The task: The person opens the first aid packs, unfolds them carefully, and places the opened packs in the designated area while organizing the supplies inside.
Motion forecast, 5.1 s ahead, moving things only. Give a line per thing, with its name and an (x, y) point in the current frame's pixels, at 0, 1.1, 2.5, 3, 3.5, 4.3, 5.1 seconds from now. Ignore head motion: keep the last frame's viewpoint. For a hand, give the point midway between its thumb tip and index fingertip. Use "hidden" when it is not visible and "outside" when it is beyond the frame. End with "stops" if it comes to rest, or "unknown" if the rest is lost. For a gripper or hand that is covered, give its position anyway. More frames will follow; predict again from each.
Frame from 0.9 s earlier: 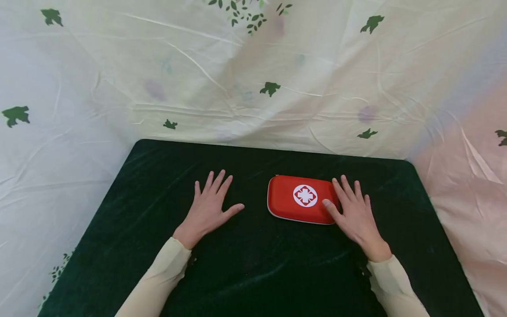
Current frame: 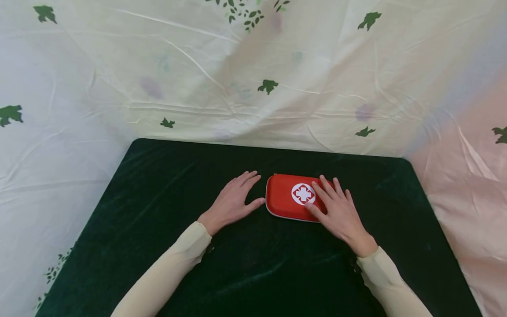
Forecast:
left hand: (263, 188) (275, 173) (269, 174) (267, 176) (265, 178) (262, 182) (262, 186)

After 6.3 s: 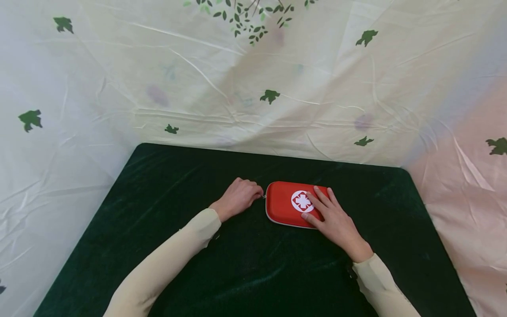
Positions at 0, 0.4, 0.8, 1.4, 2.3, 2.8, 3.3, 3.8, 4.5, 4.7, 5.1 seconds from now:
left hand: (262, 196) (262, 198) (262, 199) (261, 202) (262, 207) (263, 212) (263, 215) (264, 218) (268, 224) stops

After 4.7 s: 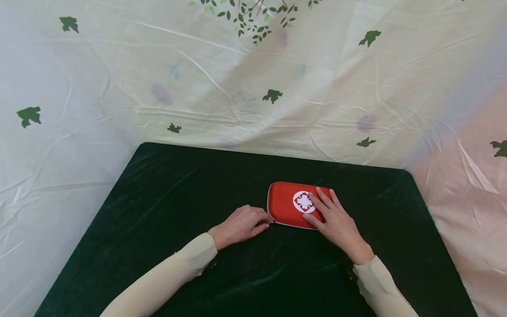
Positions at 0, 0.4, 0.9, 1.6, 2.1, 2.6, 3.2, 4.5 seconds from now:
red zippered first aid case: (303, 205) (302, 206) (299, 207) (288, 206) stops
left hand: (271, 225) (270, 224) (264, 211) (257, 188) (262, 182) (264, 180) (263, 180) (261, 188)
right hand: (308, 206) (310, 196) (309, 200) (302, 218) (299, 227) (296, 225) (284, 204) (284, 205)

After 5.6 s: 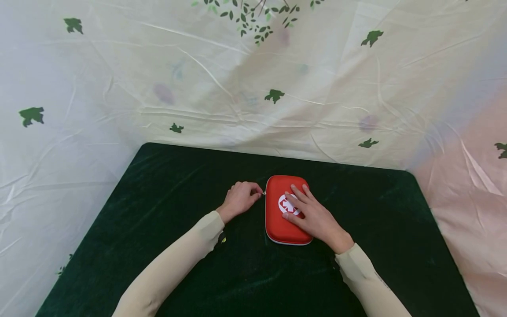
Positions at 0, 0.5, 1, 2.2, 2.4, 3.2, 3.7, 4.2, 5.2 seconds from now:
left hand: (262, 194) (262, 198) (262, 201) (262, 205) (262, 207) (261, 211) (262, 215) (262, 218) (262, 228)

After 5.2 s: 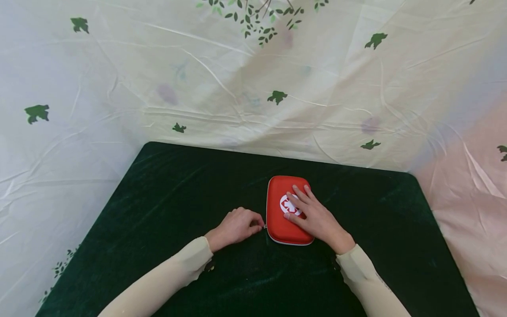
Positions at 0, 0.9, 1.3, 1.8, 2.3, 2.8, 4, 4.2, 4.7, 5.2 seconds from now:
left hand: (264, 229) (264, 236) (264, 236) (265, 236) (264, 231) (259, 217) (260, 190) (261, 187) (264, 183) (265, 183)

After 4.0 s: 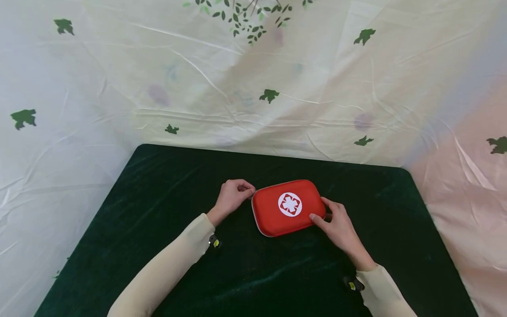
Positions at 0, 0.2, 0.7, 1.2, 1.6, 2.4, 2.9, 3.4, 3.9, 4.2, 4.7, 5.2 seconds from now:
left hand: (255, 190) (255, 187) (259, 182) (259, 182) (260, 182) (254, 186) (252, 188) (251, 189) (249, 191) (248, 192) (248, 195) (247, 199)
right hand: (317, 205) (317, 207) (316, 210) (298, 202) (285, 202) stops

